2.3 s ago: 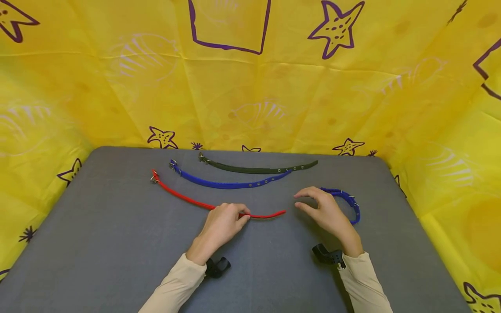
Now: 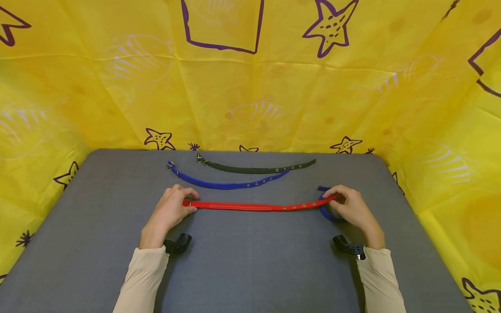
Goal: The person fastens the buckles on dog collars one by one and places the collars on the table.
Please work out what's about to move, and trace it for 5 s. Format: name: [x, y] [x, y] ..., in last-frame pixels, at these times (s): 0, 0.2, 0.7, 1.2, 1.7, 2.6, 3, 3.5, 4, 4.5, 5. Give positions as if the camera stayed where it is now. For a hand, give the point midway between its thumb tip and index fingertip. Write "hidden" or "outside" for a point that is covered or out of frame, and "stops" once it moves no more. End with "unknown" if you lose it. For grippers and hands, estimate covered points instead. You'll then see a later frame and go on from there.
red dog collar: [255, 207] [256, 206] [255, 207] [254, 208] [256, 207] [258, 209] [258, 209] [258, 211] [260, 217] stops
left hand: [192, 206] [192, 205] [191, 204] [191, 200] [201, 195] [214, 192] [224, 195] [235, 206] [246, 212] [250, 216] [251, 219]
right hand: [325, 201] [327, 198] [322, 185] [315, 180] [305, 184] [291, 194] [285, 198] [279, 206] [270, 212] [263, 216] [260, 218]

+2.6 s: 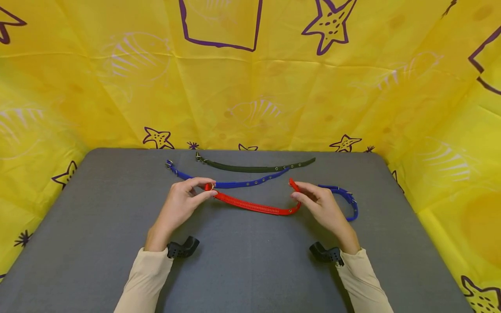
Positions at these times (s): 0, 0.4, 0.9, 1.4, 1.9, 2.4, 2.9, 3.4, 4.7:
left hand: [213, 191] [223, 194] [234, 205] [245, 211] [249, 215] [250, 218] [252, 220] [254, 222] [248, 215]
right hand: [291, 193] [284, 197] [278, 205] [269, 211] [262, 215] stops

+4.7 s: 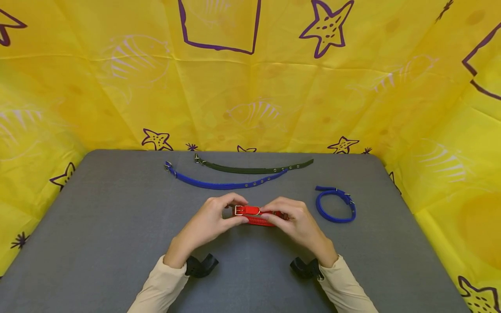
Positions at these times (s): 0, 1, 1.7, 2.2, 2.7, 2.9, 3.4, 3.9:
left hand: [246, 215] [247, 214] [250, 216] [250, 215] [243, 209] [235, 205] [227, 201] [222, 202]
right hand: [259, 218] [260, 218] [257, 220] [256, 218] [262, 215] [262, 214] [266, 211] [267, 211]

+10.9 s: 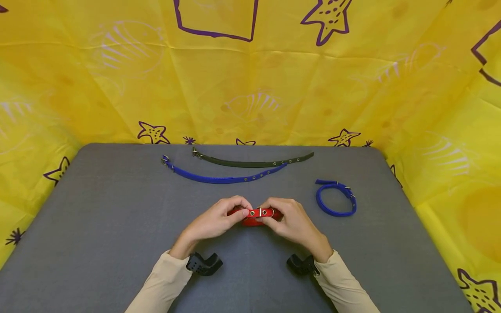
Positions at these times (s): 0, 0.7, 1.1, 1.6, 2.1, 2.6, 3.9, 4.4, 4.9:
left hand: [248, 215] [250, 215] [251, 213] [238, 211] [241, 210] [250, 213] stops
right hand: [257, 218] [256, 216] [256, 215] [261, 211] [258, 213] [260, 206] [262, 211] [264, 215] [260, 217]

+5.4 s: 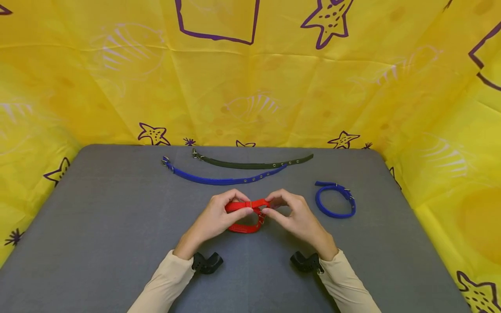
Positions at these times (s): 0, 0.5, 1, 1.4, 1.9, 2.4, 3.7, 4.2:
red dog collar: [247, 215] [248, 214] [256, 217] [262, 217] [260, 227] [268, 225] [310, 202] [301, 209]
long blue dog collar: [222, 182] [222, 182] [222, 182] [222, 182] [222, 182] [222, 182] [222, 187] [227, 194]
left hand: [248, 210] [247, 205] [243, 204] [240, 208] [237, 212] [227, 201] [202, 187] [206, 194]
right hand: [262, 210] [259, 208] [263, 202] [267, 199] [267, 208] [274, 210] [315, 189] [287, 186]

